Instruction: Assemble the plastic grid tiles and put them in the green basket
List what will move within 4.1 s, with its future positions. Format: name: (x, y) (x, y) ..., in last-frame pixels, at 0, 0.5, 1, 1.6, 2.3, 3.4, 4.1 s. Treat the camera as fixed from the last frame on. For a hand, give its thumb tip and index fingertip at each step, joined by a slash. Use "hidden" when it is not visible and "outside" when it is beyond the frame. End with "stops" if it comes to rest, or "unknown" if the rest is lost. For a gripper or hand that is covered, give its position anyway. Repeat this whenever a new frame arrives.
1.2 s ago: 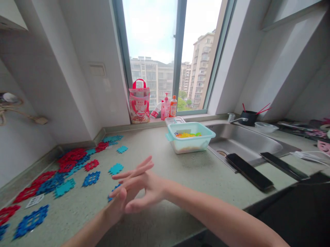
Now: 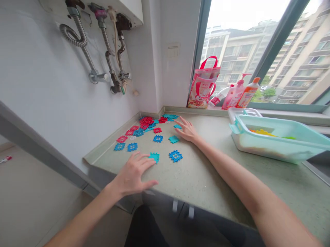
blue square grid tile: (176, 156) (176, 156) (176, 156) (188, 146) hidden (211, 167) (211, 167)
teal square tile: (154, 158) (188, 157) (188, 157) (188, 158) hidden hidden hidden
teal square tile: (174, 139) (174, 139) (174, 139) (174, 139) hidden (171, 133) (195, 146)
teal triangular tile: (177, 127) (193, 141) (199, 143) (207, 130) stops
left hand: (158, 183)/(158, 164) (173, 141)/(174, 138) (162, 129)/(159, 132) (159, 136)/(163, 136) (155, 127)/(154, 124) (152, 125)/(151, 124) (176, 129)/(175, 125)
right hand: (177, 130)/(175, 123) (195, 140)/(190, 136) (195, 146)/(192, 136) (186, 156)/(184, 139) (162, 135)/(163, 130) (175, 134)/(172, 136) (196, 153)/(192, 146)

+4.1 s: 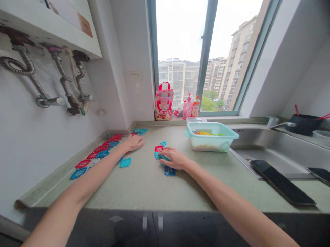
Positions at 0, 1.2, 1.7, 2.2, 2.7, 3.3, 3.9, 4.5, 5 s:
teal square tile: (158, 156) hidden hidden hidden (170, 154) stops
teal square tile: hidden hidden hidden hidden hidden (119, 160) (122, 169) (126, 180) (143, 186)
left hand: (144, 143)/(143, 139) (146, 129)/(140, 125) (154, 130)/(148, 128) (165, 144)/(163, 140) (150, 144)/(154, 140) (156, 158)/(158, 154) (152, 158)/(154, 150) (124, 204)/(126, 189) (142, 183)/(145, 183)
right hand: (159, 162)/(157, 157) (164, 149)/(162, 149) (162, 149)/(161, 142) (165, 148)/(163, 141) (167, 148)/(166, 145) (175, 156)/(171, 152) (177, 158)/(174, 156) stops

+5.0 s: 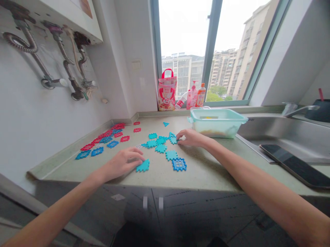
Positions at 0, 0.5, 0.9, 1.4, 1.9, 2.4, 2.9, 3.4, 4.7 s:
teal square tile: (173, 140) (176, 142) (172, 140) (171, 152) (169, 151) (167, 133) hidden hidden hidden
teal square tile: (143, 165) (147, 139) (153, 141) (152, 132) (152, 134) (162, 138) (159, 133) (156, 129) hidden
left hand: (142, 161)/(145, 162) (147, 144)/(150, 134) (153, 146)/(154, 140) (152, 137)/(153, 131) (152, 138)/(153, 133) (162, 143)/(163, 136) (159, 138)/(159, 134) (159, 132)/(156, 128) (169, 155)/(173, 147)
right hand: (179, 143)/(177, 142) (180, 145)/(178, 139) (176, 147)/(172, 140) (173, 160)/(169, 152) (170, 157)/(171, 151) (167, 138)/(167, 132) (160, 151)/(164, 146) (155, 148)/(157, 141) (174, 130)/(173, 126)

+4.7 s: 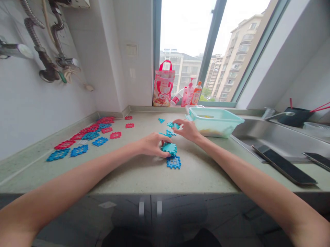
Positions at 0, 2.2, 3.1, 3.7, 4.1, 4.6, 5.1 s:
teal square tile: (170, 149) (159, 136) (164, 142) stops
left hand: (169, 155)/(173, 146) (160, 142)/(159, 137) (154, 149)/(159, 128) (130, 146)/(128, 144) (148, 143)/(149, 140) (154, 136)/(155, 130) (164, 141)/(164, 137)
right hand: (173, 128)/(172, 124) (174, 130)/(171, 123) (166, 148)/(163, 140) stops

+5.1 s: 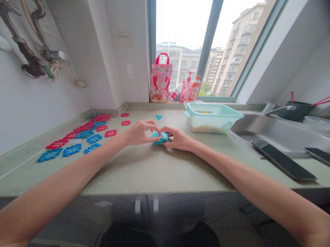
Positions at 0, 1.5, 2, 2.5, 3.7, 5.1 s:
teal triangular tile: (159, 117) (159, 117) (156, 117) (156, 123) (165, 135) (165, 135)
teal triangular tile: hidden (140, 140) (142, 139) (143, 138) (152, 142) (152, 142)
teal triangular tile: hidden (161, 133) (161, 135) (161, 135) (161, 135) (176, 139)
left hand: (159, 139)/(160, 134) (147, 133)/(150, 128) (154, 137)/(155, 127) (149, 131)/(150, 127) (160, 148)/(164, 142) (129, 144)/(134, 135)
right hand: (164, 144)/(159, 136) (162, 140)/(158, 132) (157, 126)/(157, 117) (154, 129)/(155, 123) (172, 138)/(168, 134) (178, 143)/(174, 138)

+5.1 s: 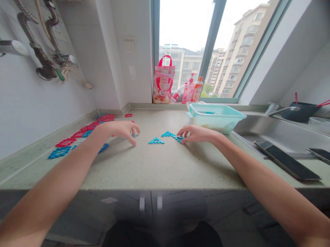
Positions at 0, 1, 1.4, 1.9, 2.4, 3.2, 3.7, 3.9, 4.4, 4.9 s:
teal triangular tile: (167, 134) (167, 134) (167, 134) (167, 134) (167, 134) (168, 133) (169, 132) (180, 125) (178, 133) (177, 135)
teal triangular tile: (179, 139) (183, 139) (183, 139) (178, 142) (173, 137) hidden hidden hidden hidden hidden
teal triangular tile: (134, 135) (148, 132) (148, 135) (148, 136) (153, 137) hidden hidden hidden hidden hidden
left hand: (134, 143)/(139, 134) (149, 132)/(146, 131) (143, 136)/(151, 133) (144, 139)/(146, 135) (146, 137)/(152, 131) (155, 145)/(150, 143) (152, 142)/(151, 142) stops
right hand: (181, 142)/(177, 137) (182, 140)/(178, 132) (188, 140)/(179, 139) (181, 145)/(178, 140) (175, 141)/(173, 137) (159, 138)/(159, 134) (174, 132)/(174, 132) (180, 129)/(175, 128) (184, 133)/(181, 129) (183, 134)/(180, 135)

